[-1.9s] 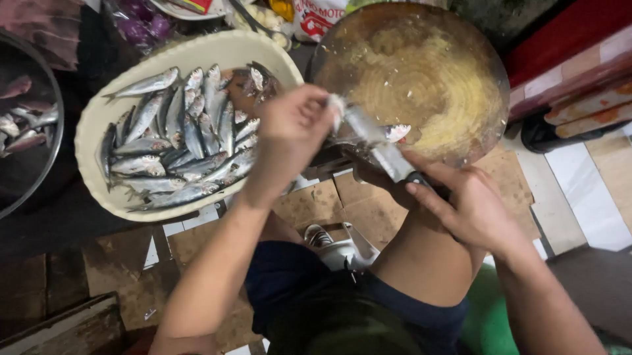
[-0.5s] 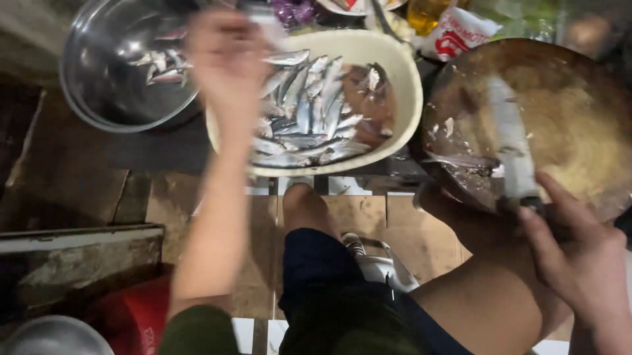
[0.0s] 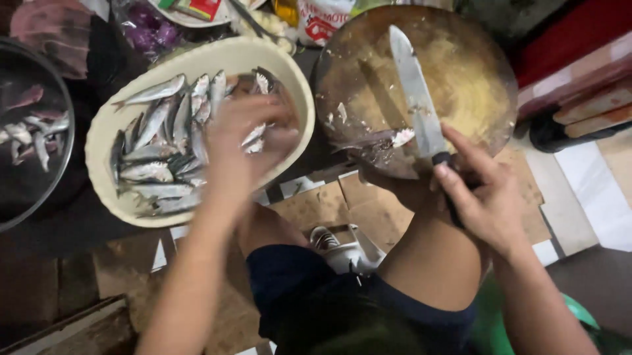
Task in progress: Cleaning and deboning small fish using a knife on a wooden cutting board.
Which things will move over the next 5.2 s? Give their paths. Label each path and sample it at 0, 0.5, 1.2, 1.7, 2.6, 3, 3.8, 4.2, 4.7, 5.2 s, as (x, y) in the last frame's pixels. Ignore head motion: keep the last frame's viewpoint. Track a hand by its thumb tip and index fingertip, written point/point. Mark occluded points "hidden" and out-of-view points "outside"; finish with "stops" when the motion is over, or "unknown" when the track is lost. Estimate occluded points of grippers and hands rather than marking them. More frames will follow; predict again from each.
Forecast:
black-handled kitchen knife: (427, 128) (453, 119) (452, 115) (442, 121) (431, 175) (423, 169) (420, 177) (417, 170) stops
fish head with backbone: (397, 138) (409, 137) (242, 67) stops
small silver fish: (235, 130) (235, 130) hidden hidden (380, 137) (380, 138) (379, 140) (378, 138) (385, 139) (388, 135)
left hand: (296, 139)/(290, 118) (403, 140)/(408, 131) (235, 126)/(256, 126) (282, 109)/(276, 110) (375, 145)/(374, 135) (375, 152)/(372, 144) (375, 151)/(373, 144) (367, 153)/(366, 143) (375, 155)/(376, 143) (367, 150)/(370, 142)
right hand: (439, 166)/(443, 127) (457, 160)/(467, 120) (456, 156)/(469, 118) (449, 160)/(458, 122) (450, 210)/(447, 167) (437, 199)/(440, 162) (439, 208)/(433, 168) (439, 198)/(432, 163) (437, 205)/(433, 161) (434, 199)/(424, 160)

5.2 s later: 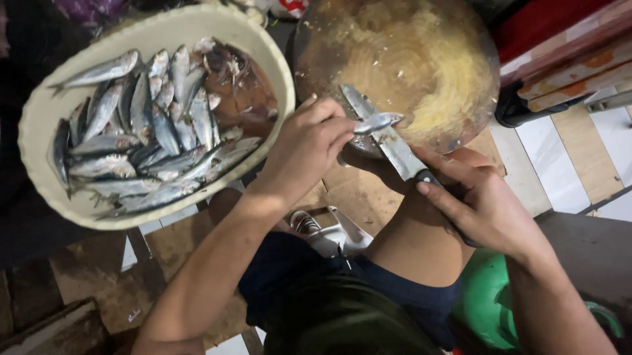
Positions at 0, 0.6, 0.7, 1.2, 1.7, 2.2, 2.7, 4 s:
black-handled kitchen knife: (401, 156) (401, 164) (408, 167) (399, 166) (380, 159) (384, 175) (390, 153) (460, 88)
small silver fish: (374, 122) (377, 124) (375, 127) (374, 120) (371, 116) (359, 130) (376, 116) (376, 122)
left hand: (352, 138)/(356, 130) (354, 139)/(355, 136) (354, 138)/(352, 137) (356, 138)/(358, 134) (350, 133)/(351, 133) (350, 139)/(366, 117) (332, 111)/(337, 108) (386, 122)/(389, 102)
right hand: (424, 187)/(411, 147) (420, 199)/(416, 158) (431, 202)/(424, 161) (420, 198)/(415, 155) (400, 190)/(392, 151) (433, 178)/(410, 174) (406, 185)/(401, 145) (460, 133)/(469, 93)

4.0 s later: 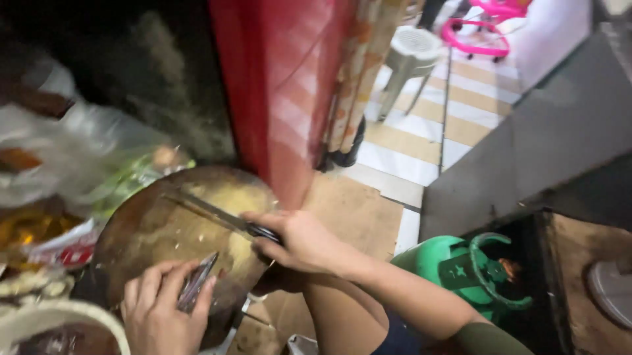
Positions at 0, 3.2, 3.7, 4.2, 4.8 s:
small silver fish: (196, 283) hidden hidden (179, 278) (199, 279)
right hand: (257, 243)/(243, 216) (271, 244)/(266, 223) (272, 249)/(266, 227) (269, 260)/(261, 229) (269, 243)/(257, 222)

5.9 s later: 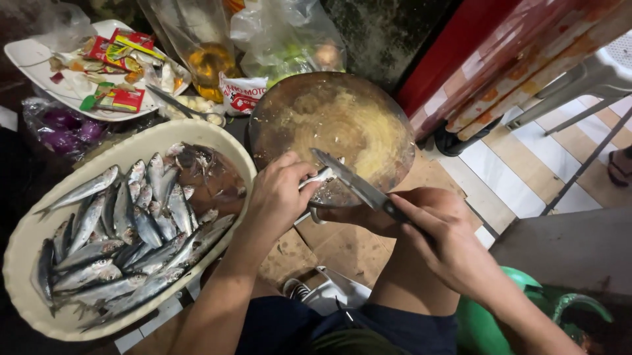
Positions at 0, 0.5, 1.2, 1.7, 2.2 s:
black-handled kitchen knife: (371, 195) (374, 213) (381, 210) (386, 208) (373, 208)
right hand: (406, 228)/(394, 195) (410, 240)/(396, 216) (410, 226)/(394, 200) (422, 232)/(401, 203) (405, 229)/(387, 202)

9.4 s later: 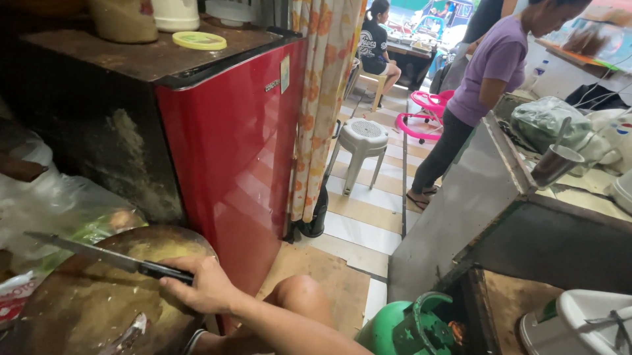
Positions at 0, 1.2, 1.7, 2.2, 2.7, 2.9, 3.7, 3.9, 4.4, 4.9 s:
black-handled kitchen knife: (118, 260) (126, 265) (59, 315) outside (184, 296) (193, 280) (210, 290) (188, 306) (213, 325) (212, 325)
fish head with backbone: (129, 335) (129, 335) (129, 335) (129, 335) (129, 335) (129, 335) outside outside stops
small silver fish: hidden hidden hidden hidden outside (83, 330) (84, 334) (96, 328) (121, 348) (125, 345)
left hand: (167, 337)/(159, 337) outside unknown
right hand: (164, 282)/(157, 266) (168, 287)/(164, 269) (110, 326)/(123, 302) outside (217, 311)/(209, 289) (224, 302)/(219, 284) (241, 318)/(231, 296) (224, 330)/(208, 297) (254, 334)/(233, 313) (251, 336)/(226, 312)

